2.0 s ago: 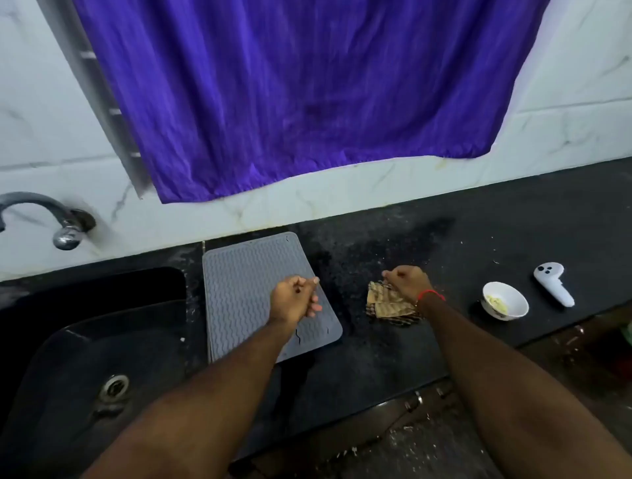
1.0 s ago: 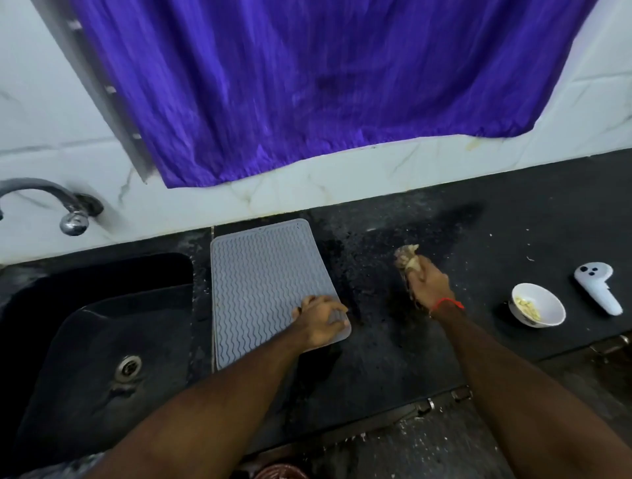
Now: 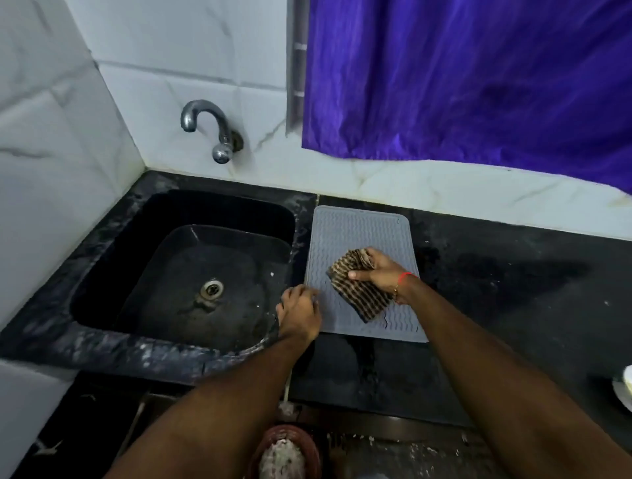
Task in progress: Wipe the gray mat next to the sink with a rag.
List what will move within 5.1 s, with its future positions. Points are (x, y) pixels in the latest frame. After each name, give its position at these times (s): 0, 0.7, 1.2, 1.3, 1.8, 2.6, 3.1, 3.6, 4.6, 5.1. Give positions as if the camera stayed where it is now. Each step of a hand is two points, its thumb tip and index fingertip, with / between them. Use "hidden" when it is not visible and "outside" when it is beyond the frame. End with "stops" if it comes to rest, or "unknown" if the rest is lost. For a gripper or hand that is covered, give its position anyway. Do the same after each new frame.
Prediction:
brown checkered rag: (358, 282) (324, 287) (319, 295) (319, 285) (318, 299) (321, 258) (318, 276) (322, 213) (326, 306) (325, 266)
left hand: (314, 299)/(316, 290) (308, 310)/(277, 303) (309, 311)/(279, 299) (310, 309)/(279, 300) (305, 319)/(277, 301) (307, 314)/(277, 301) (325, 313)/(301, 290) (332, 320)/(320, 309) (324, 318)/(299, 297) (326, 315)/(296, 298)
right hand: (349, 273)/(362, 253) (327, 305)/(316, 287) (335, 302)/(310, 298) (335, 291)/(310, 288) (328, 317)/(309, 309) (331, 266)/(315, 263) (330, 283)/(316, 280) (326, 220)/(313, 219) (335, 318)/(322, 312) (326, 278)/(318, 268)

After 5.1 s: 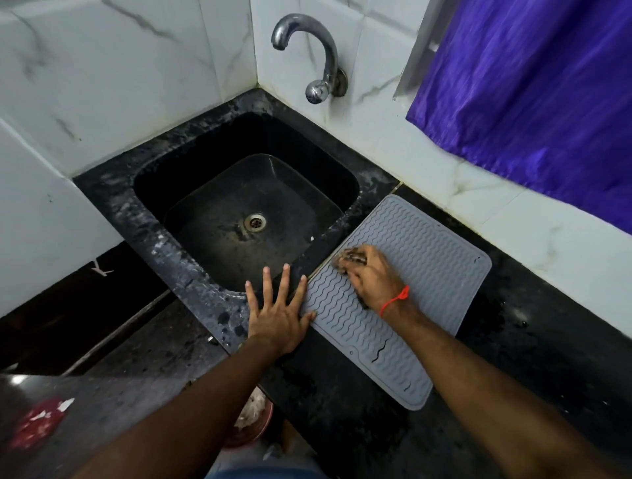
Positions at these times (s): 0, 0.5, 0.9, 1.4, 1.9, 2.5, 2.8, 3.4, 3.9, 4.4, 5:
brown checkered rag: (351, 261) (324, 297) (323, 299) (330, 276) (361, 251) (394, 209) (392, 205) (354, 279) (336, 297) (336, 300) (363, 272)
left hand: (317, 309)/(302, 274) (318, 314)/(286, 268) (319, 320)/(283, 260) (312, 315)/(323, 283) (310, 307)/(325, 279) (312, 295)/(327, 274) (311, 299)/(326, 276) (324, 316)/(305, 271) (324, 318)/(294, 270) (320, 327)/(295, 267) (335, 303)/(311, 268)
right hand: (344, 274)/(344, 259) (322, 308)/(315, 300) (323, 318)/(313, 308) (322, 296)/(324, 273) (364, 259)/(352, 255) (396, 216)/(389, 209) (394, 210)/(389, 203) (354, 291)/(350, 278) (329, 313)/(331, 296) (335, 312)/(333, 295) (364, 280)/(356, 271)

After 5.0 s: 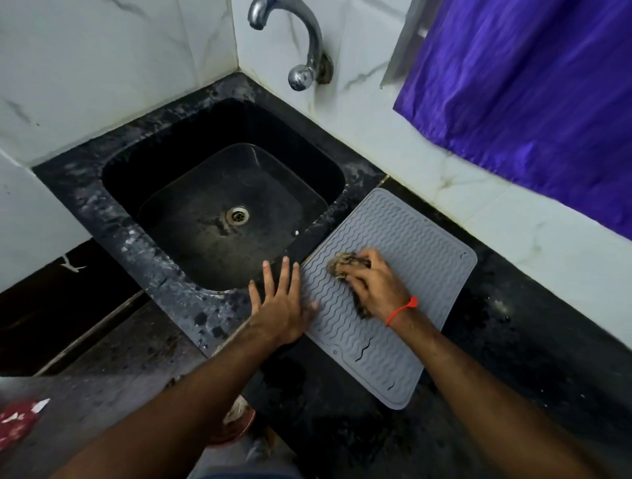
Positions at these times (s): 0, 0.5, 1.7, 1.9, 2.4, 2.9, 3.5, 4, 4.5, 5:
brown checkered rag: (349, 268) (384, 219) (396, 184) (375, 198) (323, 311) (326, 298) (333, 294) (367, 260) (372, 249) (400, 214)
left hand: (319, 300)/(295, 264) (329, 315)/(297, 270) (334, 303)/(299, 263) (328, 310)/(297, 267) (323, 323)/(284, 274) (328, 329)/(288, 276) (329, 333)/(285, 274) (332, 335)/(287, 272) (306, 317)/(311, 274) (329, 329)/(318, 273)
right hand: (349, 276)/(342, 267) (386, 225)/(381, 219) (394, 191)/(388, 184) (376, 205)/(368, 196) (316, 331)/(315, 315) (328, 308)/(318, 300) (329, 309)/(324, 299) (367, 272)/(365, 262) (373, 257)/(366, 251) (404, 218)/(397, 211)

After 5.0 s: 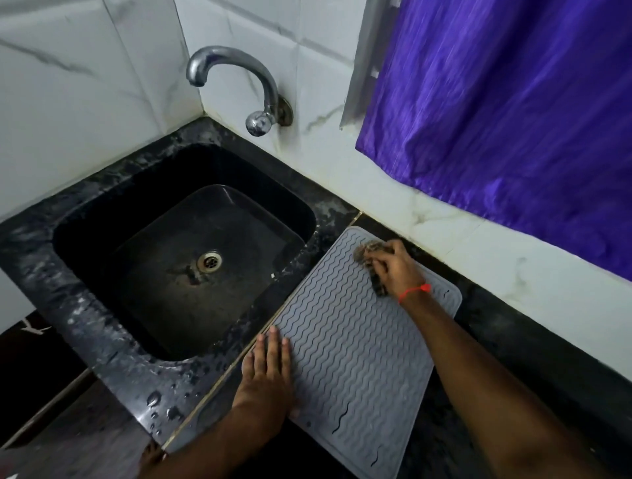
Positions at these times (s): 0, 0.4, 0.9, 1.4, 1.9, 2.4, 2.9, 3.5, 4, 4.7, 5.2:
brown checkered rag: (372, 258) (369, 235) (361, 238) (302, 386) (298, 393) (337, 317) (367, 264) (320, 370) (370, 315) (340, 340) (397, 270)
left hand: (298, 400)/(284, 335) (295, 397)/(283, 335) (293, 392)/(284, 333) (297, 407)/(260, 342) (298, 416)/(258, 345) (297, 408)/(258, 339) (299, 404)/(263, 338) (300, 396)/(263, 333) (301, 410)/(271, 340) (301, 412)/(278, 342) (302, 406)/(323, 352)
right hand: (377, 263)/(370, 254) (373, 239)/(367, 230) (364, 245)/(357, 235) (306, 402)/(294, 391) (300, 415)/(291, 409) (341, 332)/(333, 328) (371, 273)/(364, 267) (329, 378)/(314, 357) (374, 321)/(366, 309) (341, 355)/(335, 346) (399, 272)/(393, 264)

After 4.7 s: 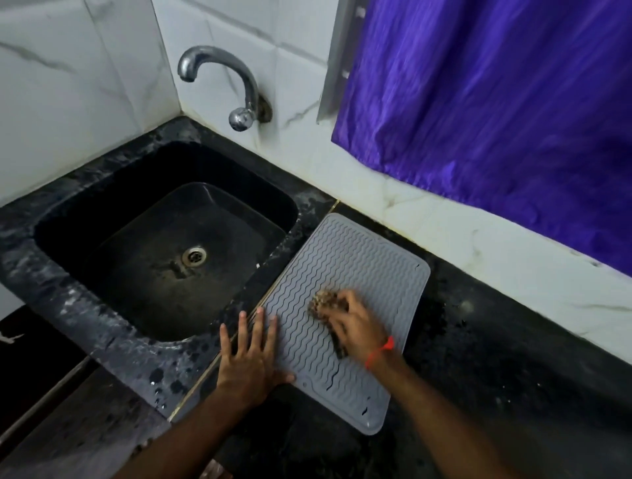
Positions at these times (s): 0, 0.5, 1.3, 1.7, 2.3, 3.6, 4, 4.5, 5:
brown checkered rag: (328, 307) (373, 245) (320, 348) (377, 277) (352, 291) (361, 282) (355, 286) (386, 248) (333, 374)
left hand: (298, 371)/(272, 312) (298, 367)/(314, 319) (280, 345)/(290, 302) (290, 367)/(283, 307) (299, 374)/(280, 309) (320, 361)/(275, 304) (319, 360)/(275, 305) (323, 357)/(280, 300) (317, 371)/(282, 320)
right hand: (330, 320)/(323, 313) (375, 247)/(370, 240) (318, 360)/(312, 350) (379, 278)/(376, 269) (351, 294)/(342, 283) (356, 291)/(357, 282) (356, 292)/(347, 286) (385, 250)/(382, 238) (331, 386)/(319, 368)

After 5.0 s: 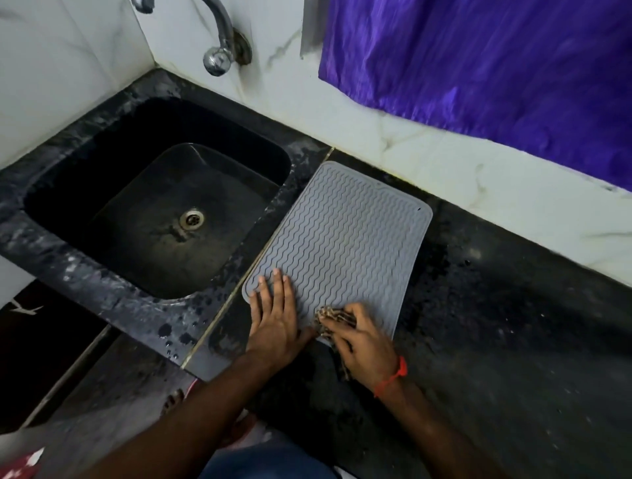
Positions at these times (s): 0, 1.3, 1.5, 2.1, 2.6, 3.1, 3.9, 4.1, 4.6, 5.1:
brown checkered rag: (336, 323) (385, 288) (358, 310) (353, 300) (342, 286) (388, 208) (378, 185) (375, 183) (366, 323) (384, 266)
left hand: (320, 321)/(282, 275) (338, 323)/(283, 278) (340, 326)/(286, 277) (345, 329)/(285, 277) (343, 328)/(286, 272) (344, 332)/(288, 279) (342, 327)/(288, 275) (342, 328)/(289, 274) (347, 328)/(298, 277) (349, 341)/(301, 282)
right hand: (334, 333)/(321, 318) (380, 280)/(376, 262) (357, 310)/(346, 292) (355, 304)/(342, 297) (343, 290)/(327, 271) (389, 207)/(380, 193) (373, 186)/(378, 183) (380, 181)/(375, 170) (368, 325)/(360, 300) (388, 267)/(381, 256)

